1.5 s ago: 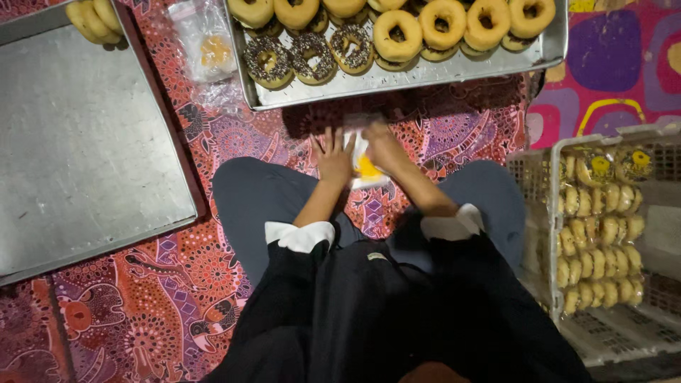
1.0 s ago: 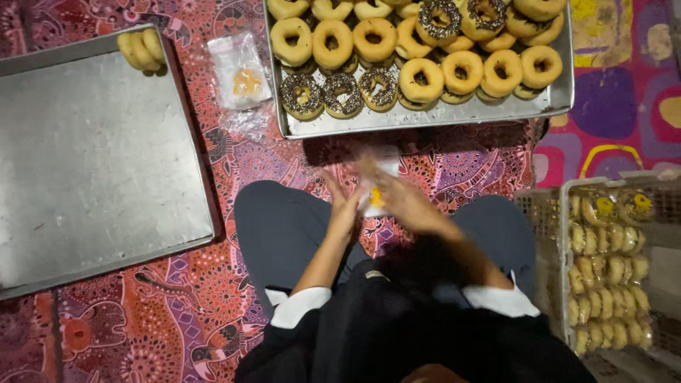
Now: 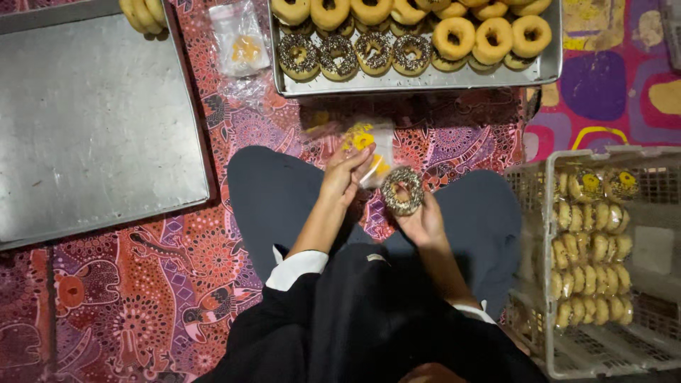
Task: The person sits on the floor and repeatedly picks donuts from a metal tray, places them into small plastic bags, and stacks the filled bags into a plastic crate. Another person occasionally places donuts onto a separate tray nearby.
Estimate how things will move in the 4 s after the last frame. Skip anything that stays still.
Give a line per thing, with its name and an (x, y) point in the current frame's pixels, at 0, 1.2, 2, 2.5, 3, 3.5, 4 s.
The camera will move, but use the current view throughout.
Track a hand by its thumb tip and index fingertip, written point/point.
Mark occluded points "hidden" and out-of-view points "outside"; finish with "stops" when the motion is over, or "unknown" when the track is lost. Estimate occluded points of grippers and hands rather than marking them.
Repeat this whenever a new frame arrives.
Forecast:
chocolate sprinkle donut: (402, 190) (359, 189) (375, 183) (375, 183) (374, 171) (373, 176) (363, 213)
clear bag with yellow logo: (360, 143) (359, 184) (375, 183) (375, 183) (374, 171) (373, 176) (362, 208)
left hand: (364, 153)/(354, 133) (344, 164)/(351, 160) (345, 168)/(342, 134) (344, 153)/(336, 138) (365, 162)/(364, 151) (383, 190)/(362, 137) (362, 158)/(374, 158)
right hand: (426, 185)/(406, 173) (377, 162)/(373, 152) (400, 178)/(396, 172) (408, 172)/(407, 164) (384, 194)/(394, 176) (375, 168)/(376, 163) (410, 146)/(408, 140)

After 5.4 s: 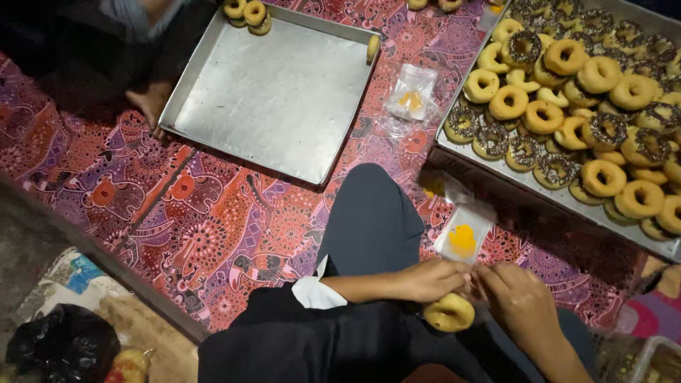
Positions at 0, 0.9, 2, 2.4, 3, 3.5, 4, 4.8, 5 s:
chocolate sprinkle donut: (449, 312) (421, 261) (529, 273) stops
clear bag with yellow logo: (450, 307) (421, 261) (529, 273) stops
clear bag with yellow logo: (436, 187) (436, 187) (436, 214) (460, 264) (476, 291) (475, 260) (473, 264) (468, 266) (475, 243)
stack of plastic bags: (464, 234) (464, 234) (464, 234) (464, 234) (464, 234) (469, 267) (470, 264) (462, 268) (468, 264)
left hand: (464, 281)/(471, 284) (415, 230)/(418, 228) (422, 218)/(418, 214) (453, 239)/(458, 232) (462, 260)/(471, 271) (479, 242)/(475, 237) (467, 237)/(458, 233) (446, 261)/(461, 224) (460, 242)/(441, 217)
right hand: (478, 289)/(477, 269) (453, 238)/(448, 231) (447, 245)/(449, 243) (472, 267)/(480, 259) (480, 281)/(496, 263) (481, 259)/(489, 253) (478, 267)/(506, 258) (457, 251)/(459, 252) (475, 257)/(476, 242)

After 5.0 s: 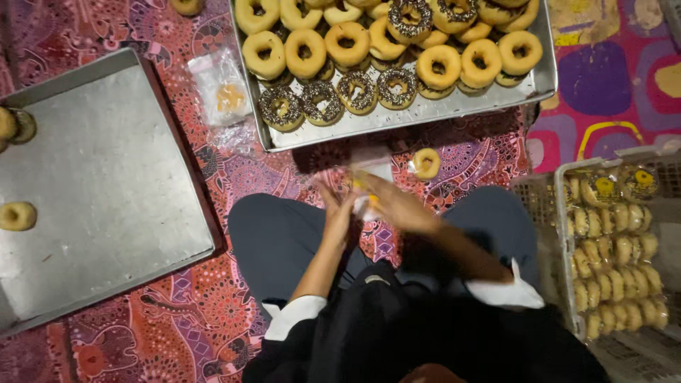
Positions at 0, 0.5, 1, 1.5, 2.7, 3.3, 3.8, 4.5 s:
chocolate sprinkle donut: (438, 66) (444, 68) (373, 205) (373, 205) hidden (297, 229) (436, 160) (434, 160)
clear bag with yellow logo: (360, 189) (341, 160) (361, 174) (370, 200) hidden (297, 231) (436, 160) (434, 160)
clear bag with yellow logo: hidden hidden hidden hidden hidden (347, 184) (349, 174) (356, 214)
left hand: (351, 187)/(322, 173) (320, 158)/(346, 149) (365, 188)/(359, 163) (360, 200)/(348, 184) (372, 274)/(382, 264) (287, 259)/(285, 258) (336, 174)/(323, 176) (348, 183)/(361, 189)
right hand: (370, 197)/(362, 181) (444, 98)/(443, 86) (397, 209)/(384, 191) (379, 204)/(375, 200) (399, 223)/(392, 213) (323, 241)/(324, 237) (435, 160)/(449, 155) (375, 212)/(372, 192)

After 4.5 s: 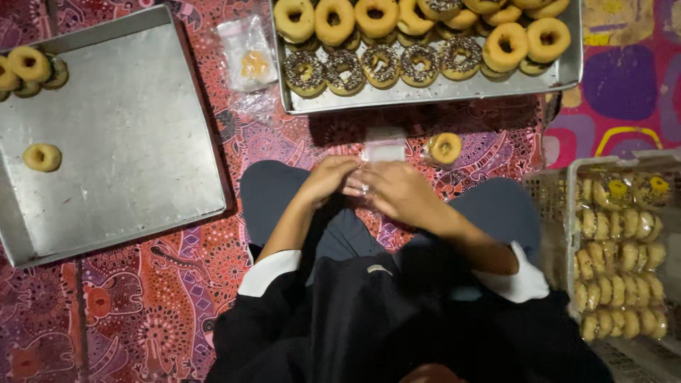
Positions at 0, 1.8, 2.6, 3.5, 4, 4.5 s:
chocolate sprinkle donut: hidden hidden (367, 169) (343, 194) (327, 209) (415, 175)
clear bag with yellow logo: (360, 183) (240, 140) (360, 167) (432, 299) (326, 211) (415, 174)
left hand: (356, 159)/(367, 167) (229, 130)/(249, 116) (364, 154)/(363, 136) (419, 277)/(427, 272) (306, 223)/(309, 222) (359, 220)/(352, 198)

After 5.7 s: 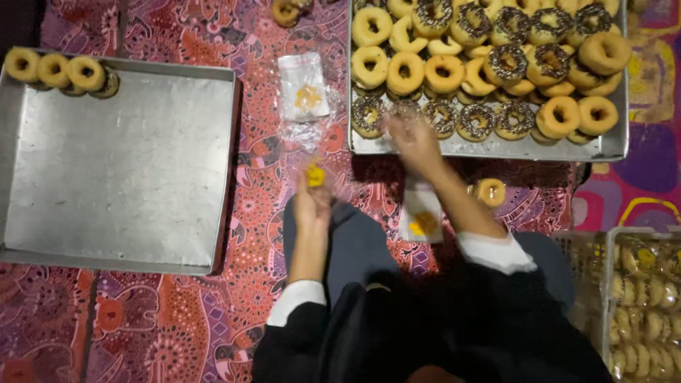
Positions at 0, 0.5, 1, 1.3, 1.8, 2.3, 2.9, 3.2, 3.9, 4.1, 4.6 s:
chocolate sprinkle donut: (369, 66) (402, 187) (427, 235) (430, 234) (427, 197) (421, 260) (432, 312) (409, 308) (354, 299) (370, 290) (397, 295)
clear bag with yellow logo: (315, 176) (345, 154) (395, 187) (413, 192) (422, 188) (420, 249) (431, 300) (407, 299) (355, 285) (370, 279) (398, 284)
left hand: (304, 171)/(317, 166) (325, 149)/(339, 144) (380, 163)/(383, 172) (387, 167)/(390, 174) (425, 214)/(428, 198) (415, 227)/(422, 225) (437, 271)/(437, 264) (398, 280)/(403, 274) (336, 269)/(349, 264) (361, 263)/(371, 257) (401, 278)/(409, 273)
right hand: (377, 139)/(378, 134) (427, 179)/(403, 167) (449, 235)/(433, 207) (452, 240)/(451, 213) (450, 224)/(465, 186) (448, 234)/(444, 221) (450, 275)/(443, 259) (488, 227)/(489, 191) (445, 253)/(437, 239) (434, 259)/(426, 248) (429, 264)/(433, 256)

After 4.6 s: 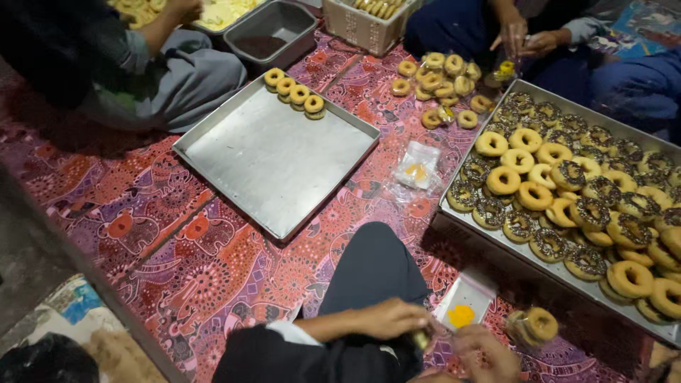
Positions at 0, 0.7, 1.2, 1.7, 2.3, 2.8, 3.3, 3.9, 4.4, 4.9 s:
chocolate sprinkle donut: (419, 338) (416, 327) (395, 309) (517, 330) outside hidden hidden hidden hidden hidden
clear bag with yellow logo: (421, 336) (416, 325) (394, 313) (516, 331) outside hidden hidden hidden hidden hidden
stack of plastic bags: (464, 305) (464, 305) (464, 305) (464, 305) (464, 305) (464, 305) (464, 305) (464, 305) (464, 305) (459, 325)
left hand: (427, 329)/(435, 335) (415, 281)/(423, 286) (384, 311)/(382, 306) (514, 320)/(504, 322) outside outside outside (457, 352)/(454, 359) (436, 289)/(434, 288) (449, 294)/(447, 294)
right hand: (456, 340)/(462, 333) (439, 300)/(431, 295) (412, 321)/(412, 318) (523, 333)/(527, 331) outside outside outside outside outside/(563, 381) (433, 367)/(474, 342)

